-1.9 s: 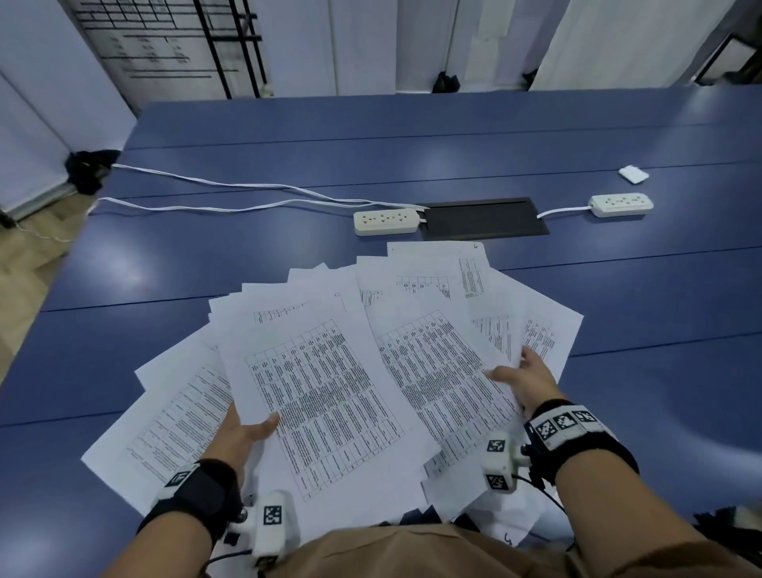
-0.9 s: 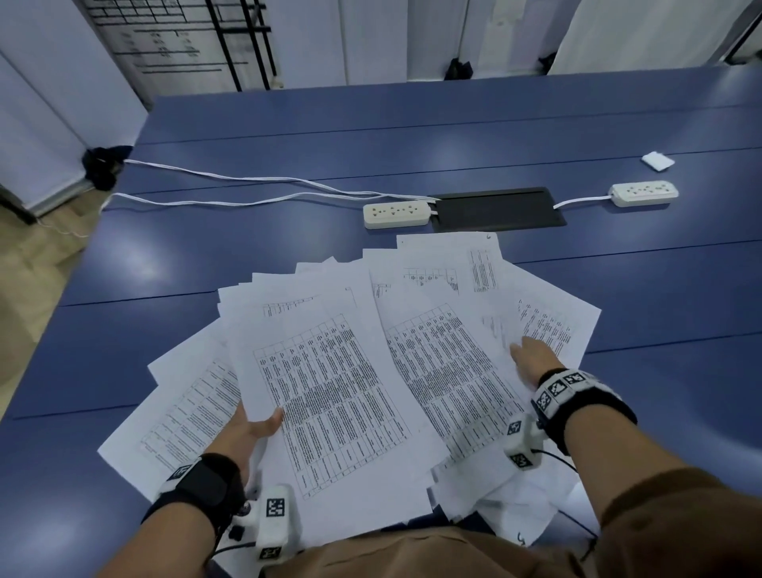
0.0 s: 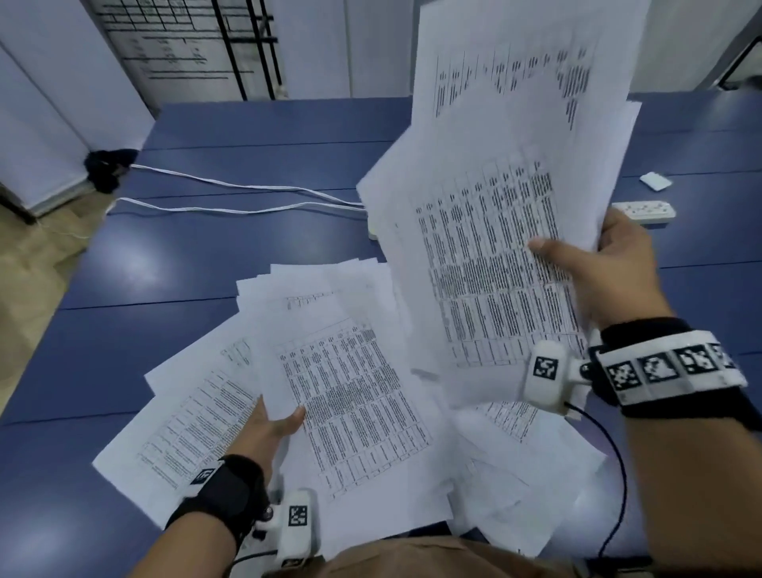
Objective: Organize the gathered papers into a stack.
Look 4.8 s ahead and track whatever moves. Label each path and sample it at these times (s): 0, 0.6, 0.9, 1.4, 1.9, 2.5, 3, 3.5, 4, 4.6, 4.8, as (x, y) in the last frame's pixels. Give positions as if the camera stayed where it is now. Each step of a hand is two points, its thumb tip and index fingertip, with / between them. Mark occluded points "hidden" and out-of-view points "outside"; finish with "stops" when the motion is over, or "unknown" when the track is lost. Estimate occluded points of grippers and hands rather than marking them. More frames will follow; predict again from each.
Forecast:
stack of printed white papers: (351, 399) (372, 404) (379, 404) (372, 368) (385, 211) (400, 274) (401, 268) (407, 225) (391, 263) (344, 373) (346, 379)
left hand: (309, 405)/(286, 382) (304, 375)/(293, 374) (292, 376)/(298, 396) (337, 376)/(309, 331) (344, 285)/(321, 280) (356, 308)/(328, 263) (359, 298)/(335, 257) (362, 234)/(328, 203) (353, 320)/(344, 305) (331, 401)/(300, 385) (329, 400)/(284, 393)
right hand: (532, 241)/(554, 216) (422, 362)/(443, 347) (451, 361)/(445, 370) (413, 350)/(441, 335) (436, 276)/(459, 250) (448, 302)/(458, 256) (447, 306)/(453, 258) (438, 257)/(470, 233) (422, 309)/(433, 290) (536, 358)/(588, 374) (505, 338)/(523, 347)

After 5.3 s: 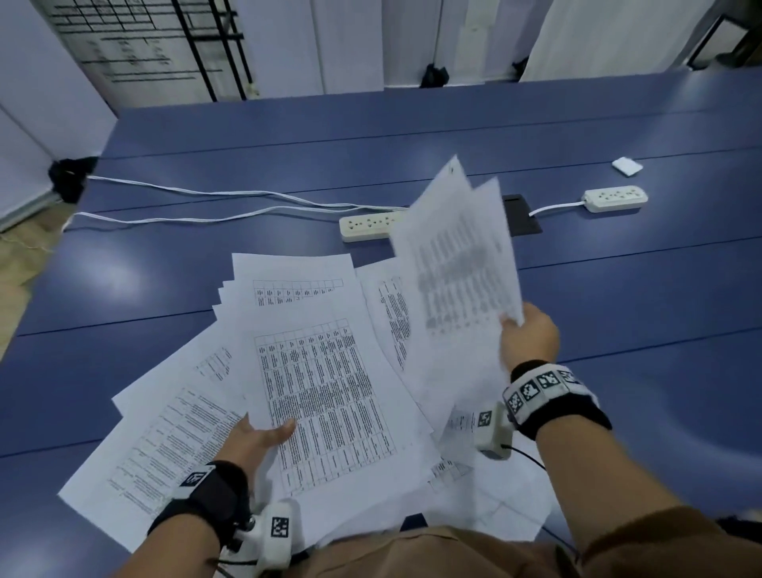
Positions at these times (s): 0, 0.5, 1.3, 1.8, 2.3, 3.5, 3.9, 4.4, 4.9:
stack of printed white papers: (321, 393) (340, 388) (324, 373) (326, 382) (323, 396) (238, 411) (227, 417) (272, 402) (307, 413)
left hand: (302, 418)/(277, 408) (254, 379)/(265, 384) (300, 423)/(283, 393) (305, 424)/(286, 400) (280, 385)/(274, 391) (219, 443)/(183, 467) (204, 454)/(178, 466) (249, 436)/(238, 423) (282, 435)/(274, 417)
right hand: (509, 315)/(507, 310) (410, 372)/(412, 354) (449, 332)/(470, 342) (468, 217)/(484, 201) (368, 370)/(387, 347) (362, 381)/(385, 366) (424, 379)/(425, 368) (465, 309)/(465, 294) (490, 268)/(499, 251)

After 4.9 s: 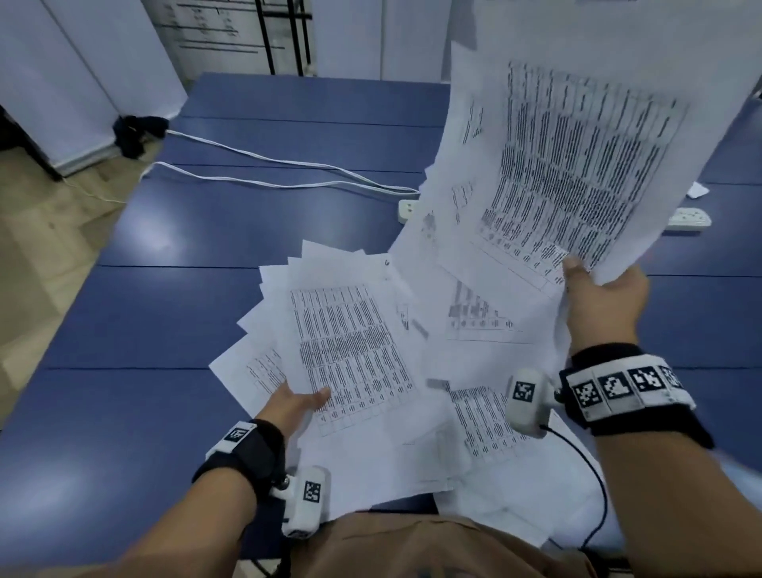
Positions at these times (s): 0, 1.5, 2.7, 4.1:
stack of printed white papers: (355, 375) (400, 379) (380, 359) (422, 273)
left hand: (332, 390)/(323, 374) (333, 396)/(322, 375) (350, 344)/(308, 331) (392, 307)/(371, 279)
right hand: (568, 256)/(579, 241) (449, 374)/(461, 374) (417, 344)/(448, 330) (455, 313)/(464, 277)

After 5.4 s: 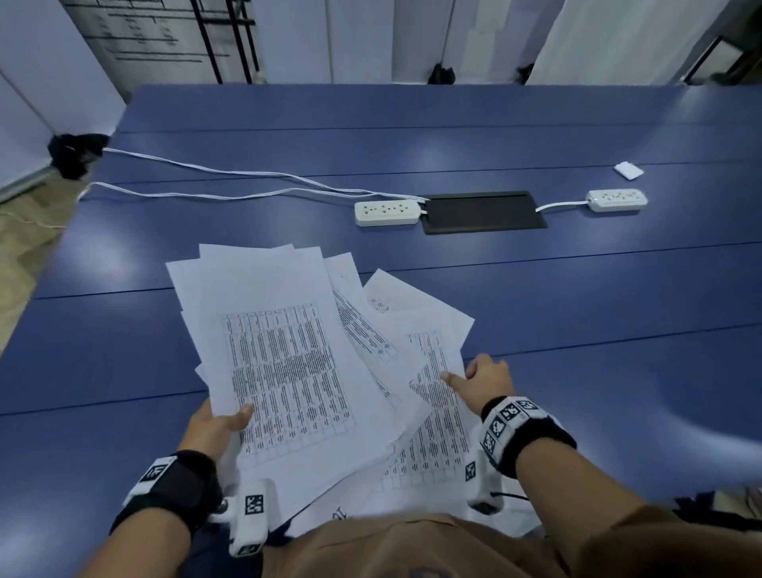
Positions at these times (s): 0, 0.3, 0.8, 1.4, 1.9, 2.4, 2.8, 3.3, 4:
stack of printed white papers: (298, 375) (333, 382) (328, 372) (328, 379) (320, 378) (317, 375) (307, 371) (316, 388) (324, 374)
left hand: (254, 407)/(240, 389) (282, 403)/(272, 385) (267, 402)/(260, 381) (280, 402)/(268, 384) (281, 402)/(269, 379) (280, 402)/(268, 382) (274, 401)/(264, 379) (285, 400)/(271, 381) (295, 393)/(275, 369)
right hand: (442, 369)/(468, 376) (443, 367)/(455, 356) (486, 341)/(487, 334) (497, 353)/(514, 349) (514, 312)/(505, 303) (408, 278)/(423, 301) (431, 325)/(438, 312) (487, 238)/(502, 212) (372, 350)/(389, 339)

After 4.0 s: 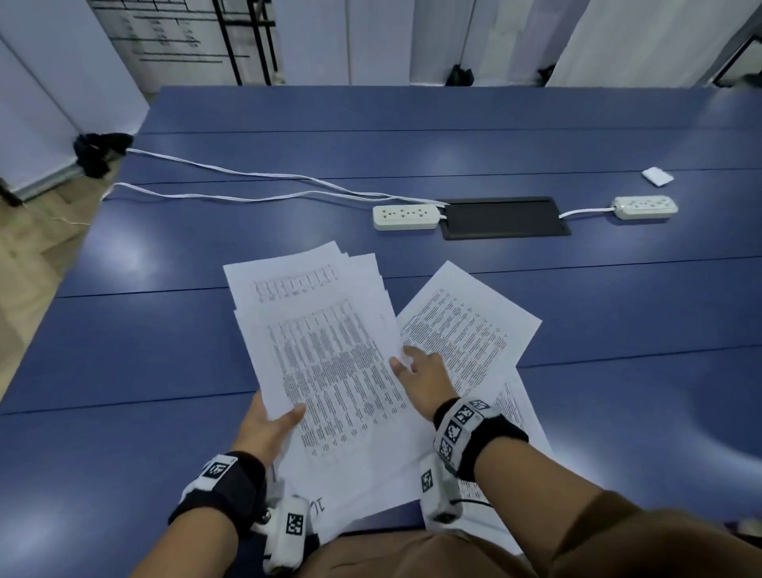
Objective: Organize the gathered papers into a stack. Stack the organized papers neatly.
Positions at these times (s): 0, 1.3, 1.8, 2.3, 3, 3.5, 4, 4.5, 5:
stack of printed white papers: (339, 381) (370, 378) (354, 391) (352, 391) (397, 208) (403, 229) (406, 275) (412, 254) (418, 180)
left hand: (310, 401)/(290, 375) (286, 374)/(294, 380) (309, 407)/(299, 390) (324, 395)/(307, 382) (347, 274)/(334, 238) (352, 246)/(327, 220) (380, 301)/(352, 260) (369, 257)/(350, 224) (364, 192)/(349, 154)
right hand: (389, 359)/(405, 347) (449, 282)/(446, 259) (428, 340)/(419, 334) (427, 340)/(420, 341) (458, 261)/(473, 260) (451, 259)/(465, 237) (445, 305)/(462, 273) (458, 271)/(475, 247) (469, 201)/(486, 180)

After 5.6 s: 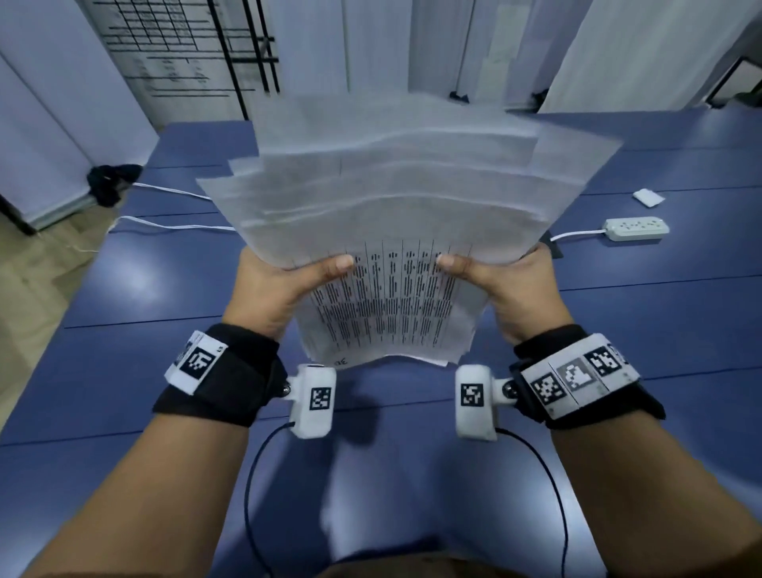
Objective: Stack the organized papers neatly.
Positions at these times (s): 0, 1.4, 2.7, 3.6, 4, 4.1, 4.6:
stack of printed white papers: (395, 250) (380, 296) (359, 296) (353, 306) (370, 303) (372, 306) (369, 290)
left hand: (350, 269)/(328, 226) (339, 284)/(324, 248) (342, 328)/(329, 299) (344, 324)/(333, 294) (339, 319)/(328, 296) (339, 320)/(327, 294) (345, 273)/(328, 251)
right hand: (442, 266)/(460, 234) (443, 272)/(530, 202) (415, 243)/(434, 178) (365, 284)/(358, 187) (418, 299)/(497, 218) (414, 315)/(435, 262) (401, 280)/(416, 248)

